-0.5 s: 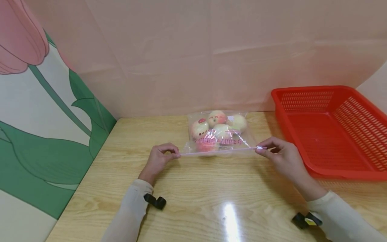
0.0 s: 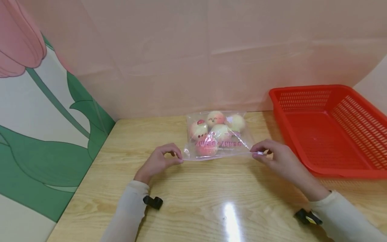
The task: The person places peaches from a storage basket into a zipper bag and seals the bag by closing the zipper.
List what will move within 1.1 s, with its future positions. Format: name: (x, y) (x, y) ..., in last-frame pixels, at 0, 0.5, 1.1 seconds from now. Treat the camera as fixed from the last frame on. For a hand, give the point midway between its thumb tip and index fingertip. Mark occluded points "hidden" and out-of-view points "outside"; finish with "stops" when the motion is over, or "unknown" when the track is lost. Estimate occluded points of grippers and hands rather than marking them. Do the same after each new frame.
left hand: (189, 159) (192, 170) (197, 172)
right hand: (260, 155) (260, 172) (254, 167)

